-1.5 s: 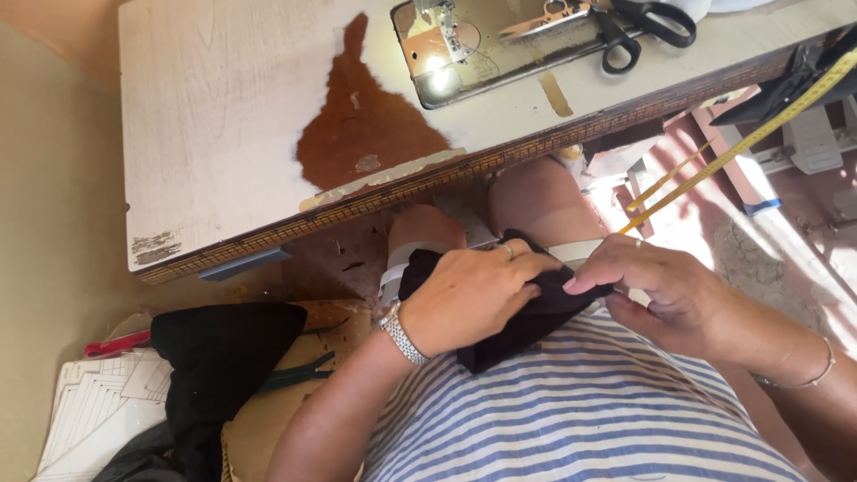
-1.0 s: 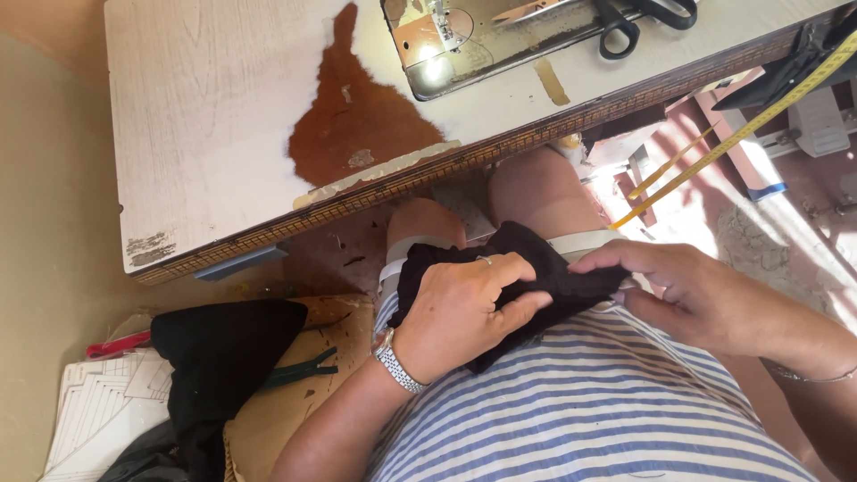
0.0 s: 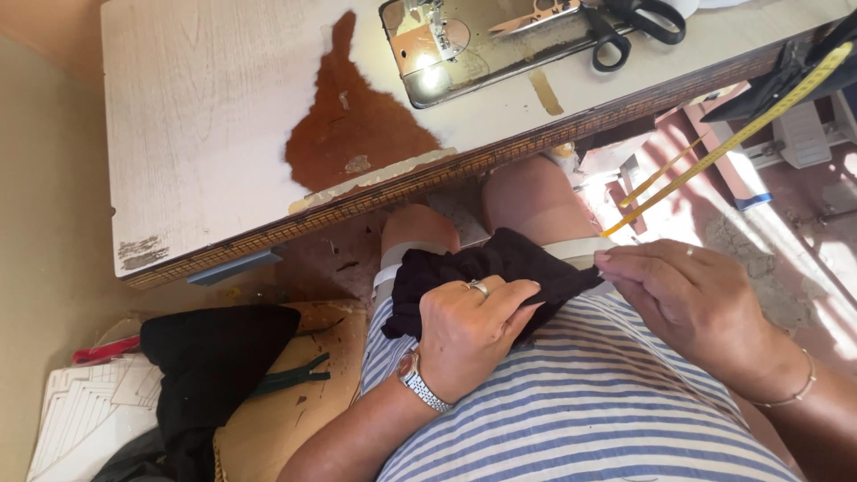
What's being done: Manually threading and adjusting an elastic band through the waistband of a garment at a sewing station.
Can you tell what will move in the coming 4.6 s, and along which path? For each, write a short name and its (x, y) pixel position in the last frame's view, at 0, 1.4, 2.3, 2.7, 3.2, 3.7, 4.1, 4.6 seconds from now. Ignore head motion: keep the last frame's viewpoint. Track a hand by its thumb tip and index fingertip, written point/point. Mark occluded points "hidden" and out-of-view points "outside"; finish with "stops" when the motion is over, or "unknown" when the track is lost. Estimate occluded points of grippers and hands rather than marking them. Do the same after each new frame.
black garment: (498, 268) (498, 274) (487, 274) (498, 272) (516, 264) (512, 278) (517, 270) (490, 262)
left hand: (541, 295)/(533, 290) (547, 312)/(526, 307) (541, 313)/(531, 309) (529, 303)/(532, 296) (540, 296)/(525, 285) (493, 290)/(488, 288) (523, 309)/(517, 279) (540, 303)/(541, 294)
right hand: (606, 274)/(606, 261) (622, 289)/(628, 282) (582, 297)/(564, 288) (610, 288)/(587, 289) (586, 346)/(606, 312) (588, 273)/(566, 260) (573, 290)/(570, 279) (568, 291)/(565, 281)

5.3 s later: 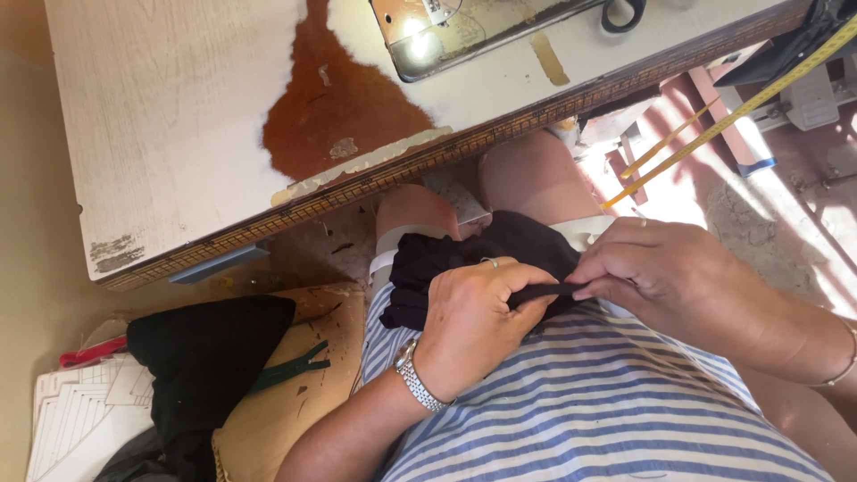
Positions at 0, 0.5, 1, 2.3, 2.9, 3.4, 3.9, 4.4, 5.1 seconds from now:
black garment: (489, 254) (502, 270) (506, 260) (492, 256) (477, 264) stops
white elastic band: hidden (619, 266) (651, 277) hidden (635, 274) hidden hidden hidden hidden
left hand: (551, 293)/(557, 288) (527, 275)/(522, 268) (544, 288)/(538, 277) (536, 283)/(508, 318) (575, 314)/(538, 309) (551, 295)/(549, 284) (566, 304)/(557, 290) (564, 308)/(568, 293) (559, 299)/(555, 280)
right hand: (581, 292)/(578, 283) (651, 278)/(620, 264) (644, 343)/(632, 314) (585, 279)/(567, 276) (594, 288)/(587, 280) (589, 291)/(561, 273) (589, 304)/(607, 290) (599, 300)/(582, 291) (585, 304)/(564, 278)

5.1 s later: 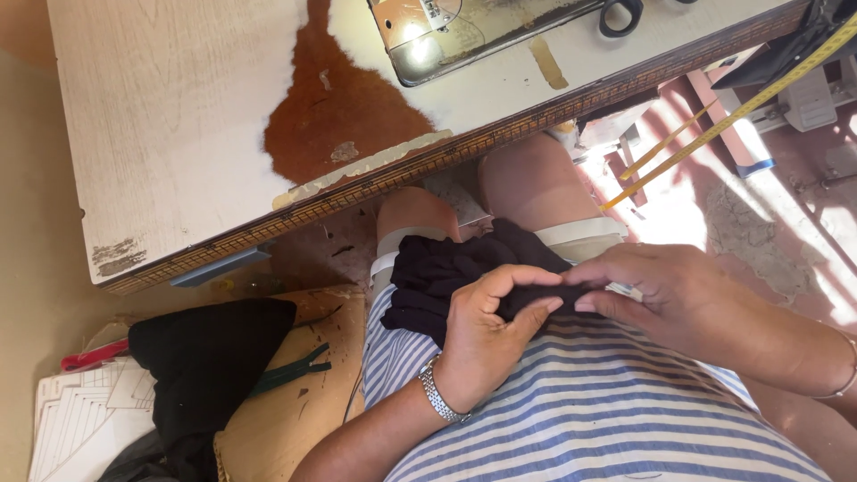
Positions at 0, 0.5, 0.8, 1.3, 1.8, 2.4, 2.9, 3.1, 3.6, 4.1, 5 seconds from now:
black garment: (471, 265) (470, 266) (476, 264) (484, 266) (491, 265) (489, 267) (476, 263) (473, 265) (524, 267) (499, 265) (505, 262)
white elastic band: hidden hidden hidden hidden hidden (647, 289) hidden hidden hidden (649, 284) (631, 311)
left hand: (559, 301)/(555, 282) (559, 302)/(548, 274) (570, 310)/(554, 296) (550, 304)/(549, 291) (534, 281)/(547, 287) (576, 317)/(565, 296) (550, 291)/(554, 275) (541, 289)/(547, 278) (539, 285)/(544, 276) (564, 297)/(569, 287) (557, 294)/(557, 294)
right hand: (585, 305)/(564, 279) (585, 301)/(583, 292) (584, 303)/(583, 291) (595, 309)/(592, 307) (610, 324)/(591, 297) (612, 291)/(583, 282) (565, 284)/(575, 238) (584, 272)/(570, 250) (701, 243)/(729, 212) (612, 292)/(575, 260) (622, 275)/(598, 255)

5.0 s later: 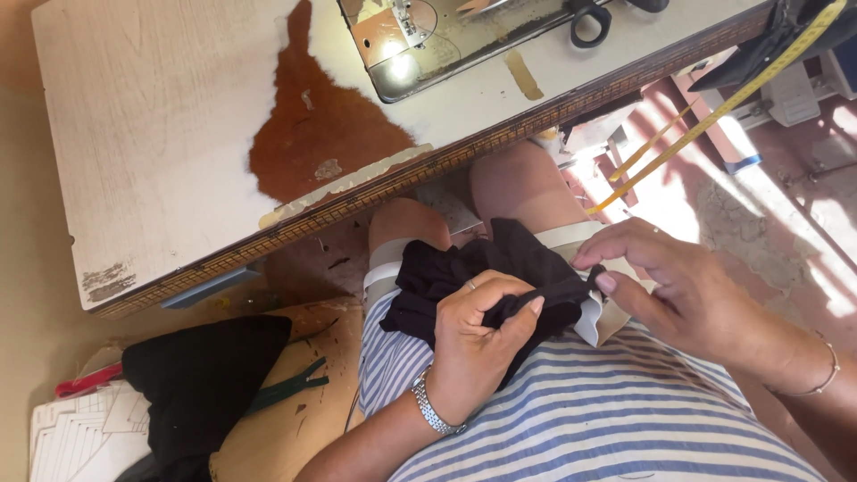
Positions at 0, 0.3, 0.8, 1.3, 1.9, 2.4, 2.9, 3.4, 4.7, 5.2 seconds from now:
white elastic band: (613, 315) hidden hidden hidden hidden (601, 267) hidden hidden hidden hidden
left hand: (540, 300)/(541, 300) (544, 304)/(545, 297) (552, 306)/(544, 299) (532, 298)/(536, 289) (525, 297)/(539, 296) (532, 289)/(529, 290) (538, 291)/(536, 285) (554, 305)/(549, 298) (543, 295)/(547, 303) (558, 311)/(555, 289)
right hand: (604, 278)/(580, 259) (584, 288)/(570, 290) (572, 295)/(564, 304) (604, 272)/(595, 282) (582, 295)/(570, 282) (631, 287)/(629, 306) (565, 290)/(555, 286) (570, 302)/(553, 296) (572, 297)/(571, 314) (582, 301)/(571, 292)

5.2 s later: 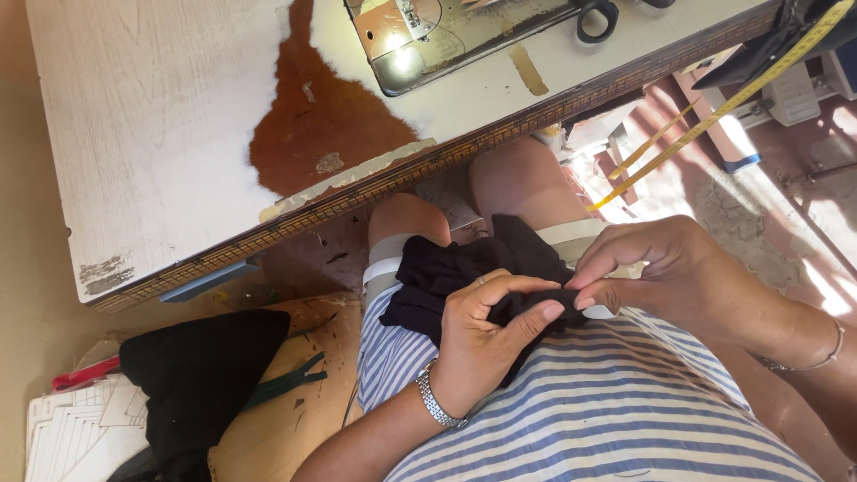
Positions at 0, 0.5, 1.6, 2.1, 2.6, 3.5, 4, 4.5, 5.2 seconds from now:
black garment: (479, 265) (482, 265) (477, 264) (415, 272) (445, 306) (507, 243) (498, 237) (549, 246) (542, 255)
white elastic band: hidden (618, 285) hidden hidden hidden (614, 320) (599, 290) hidden hidden
left hand: (558, 308)/(555, 286) (555, 307)/(544, 299) (556, 297)/(547, 273) (563, 300)/(553, 298) (376, 286)/(349, 275) (316, 220)/(331, 209) (336, 207)/(325, 197) (431, 234)/(418, 179) (541, 291)/(511, 272)
right hand: (582, 298)/(571, 289) (589, 303)/(557, 282) (566, 298)/(550, 277) (535, 328)/(512, 230) (534, 222)/(530, 247) (637, 183)/(591, 157) (667, 178)/(657, 178) (622, 211)/(601, 214) (592, 273)/(573, 240)

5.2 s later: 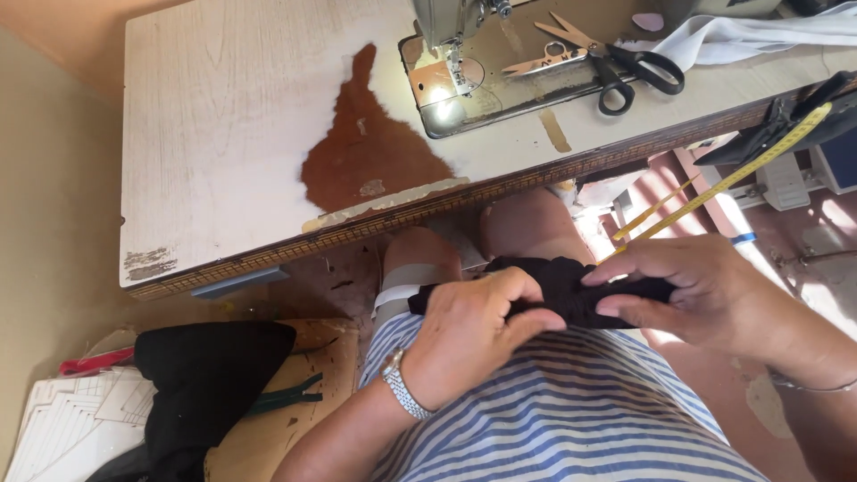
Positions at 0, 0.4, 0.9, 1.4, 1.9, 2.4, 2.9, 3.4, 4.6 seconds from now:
black garment: (562, 292) (564, 290) (539, 280) (569, 291) (539, 278) (561, 288) (437, 199) outside (332, 147)
white elastic band: hidden hidden hidden hidden hidden hidden (522, 385) outside (138, 204)
left hand: (561, 321)/(532, 304) (558, 320)/(534, 335) (575, 316)/(554, 320) (532, 317)/(530, 316) (559, 317)/(553, 318) (505, 276)/(528, 265) outside outside (334, 134)/(337, 130)
right hand: (606, 313)/(590, 282) (618, 285)/(619, 293) (584, 323)/(577, 309) (628, 276)/(617, 272) (587, 324)/(568, 317) (625, 289)/(608, 225) outside unknown

